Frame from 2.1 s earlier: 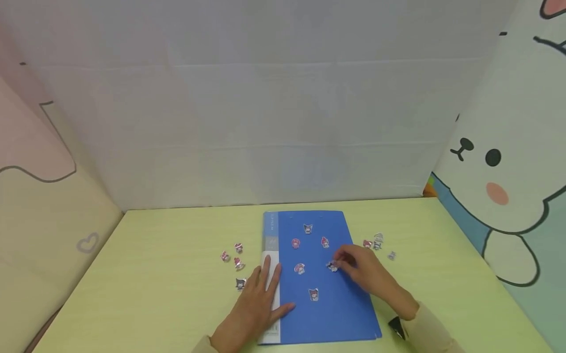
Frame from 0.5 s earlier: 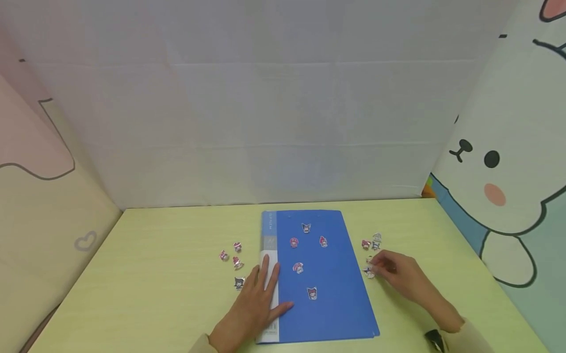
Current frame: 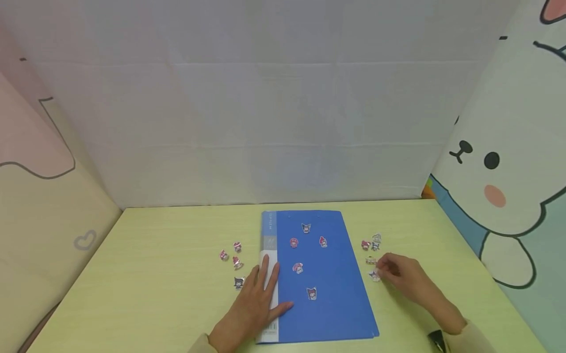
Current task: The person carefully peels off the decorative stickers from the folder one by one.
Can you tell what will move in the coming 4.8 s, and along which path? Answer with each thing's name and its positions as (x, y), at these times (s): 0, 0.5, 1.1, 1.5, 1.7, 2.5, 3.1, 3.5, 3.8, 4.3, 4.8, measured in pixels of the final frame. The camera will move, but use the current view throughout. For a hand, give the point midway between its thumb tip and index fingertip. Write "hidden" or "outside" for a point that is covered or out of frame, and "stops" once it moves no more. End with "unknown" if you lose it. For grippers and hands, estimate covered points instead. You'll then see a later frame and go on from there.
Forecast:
right hand: (376, 272) (375, 270) (357, 268) (344, 267) (339, 268) (320, 280) (313, 289) (313, 293) (313, 294) (311, 289) (313, 288)

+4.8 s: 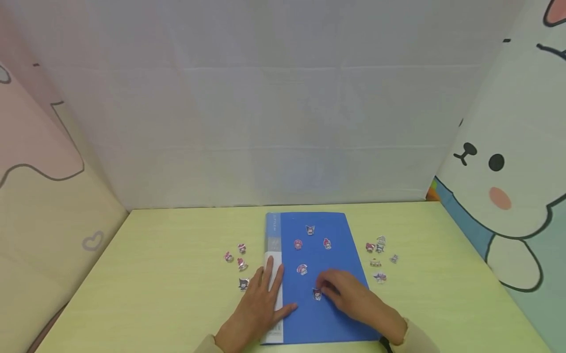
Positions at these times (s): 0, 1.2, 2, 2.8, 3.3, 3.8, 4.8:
black-eared cartoon character sticker: (317, 294) (340, 284) (359, 279) (374, 272) (385, 273) (394, 274) hidden
right hand: (317, 289) (341, 281) (360, 277) (376, 270) (388, 270) (396, 270) (385, 264)

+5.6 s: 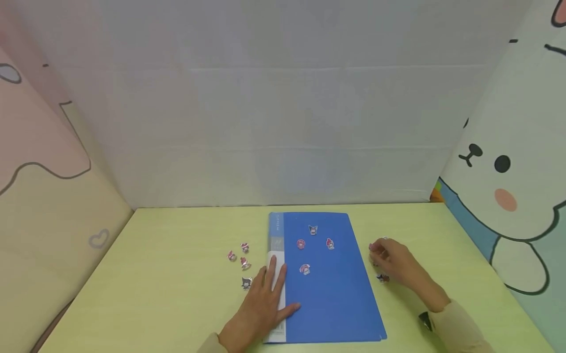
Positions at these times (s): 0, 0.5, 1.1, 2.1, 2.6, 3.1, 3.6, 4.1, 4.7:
pink and white cartoon sticker: (330, 243) (330, 243) (330, 243) (330, 243) (329, 244) (330, 244) (331, 245) (337, 241) (351, 242)
right hand: (371, 255) (361, 250) (348, 248) (335, 248) (331, 246) (330, 244) (332, 243) (339, 240) (353, 240)

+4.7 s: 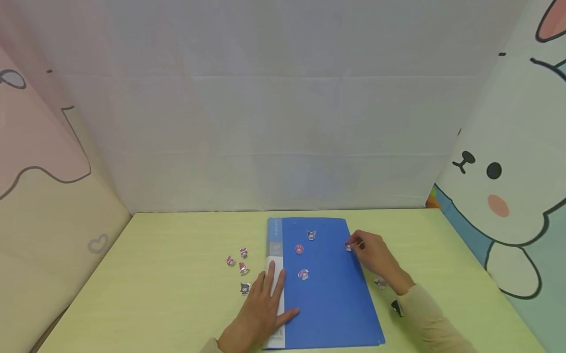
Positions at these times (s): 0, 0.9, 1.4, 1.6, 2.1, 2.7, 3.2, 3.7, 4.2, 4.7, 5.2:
pink and white cartoon sticker: (348, 246) (375, 248) (388, 252) (390, 253) (391, 255) hidden hidden hidden hidden (391, 255) (391, 255)
right hand: (351, 245) (377, 248) (391, 252) (393, 254) (393, 252) (375, 245) (360, 241) (347, 235) (338, 233) (327, 234) (320, 234)

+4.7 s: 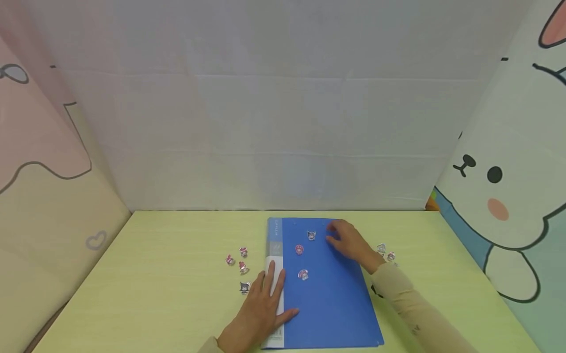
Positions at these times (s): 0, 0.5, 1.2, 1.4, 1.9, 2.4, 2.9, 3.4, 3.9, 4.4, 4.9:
dark-hooded cartoon character sticker: (311, 235) (311, 235) (311, 236) (311, 237) (311, 237) (319, 234) (329, 234) (343, 235) (353, 235) (360, 238) (362, 238)
right hand: (327, 234) (320, 235) (311, 235) (311, 236) (313, 235) (321, 232) (331, 232) (344, 233) (355, 234) (362, 237) (363, 238)

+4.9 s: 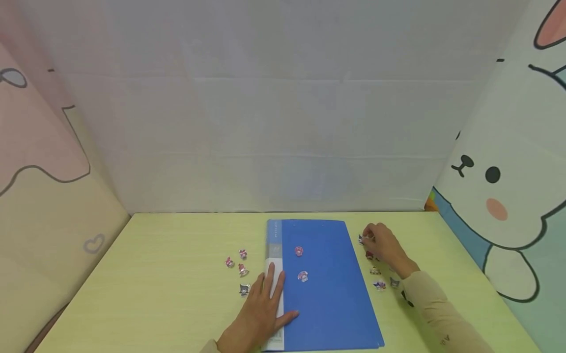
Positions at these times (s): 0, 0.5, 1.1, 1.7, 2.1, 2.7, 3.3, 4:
right hand: (363, 239) (358, 236) (344, 237) (330, 240) (323, 241) (314, 244) (306, 247) (299, 250)

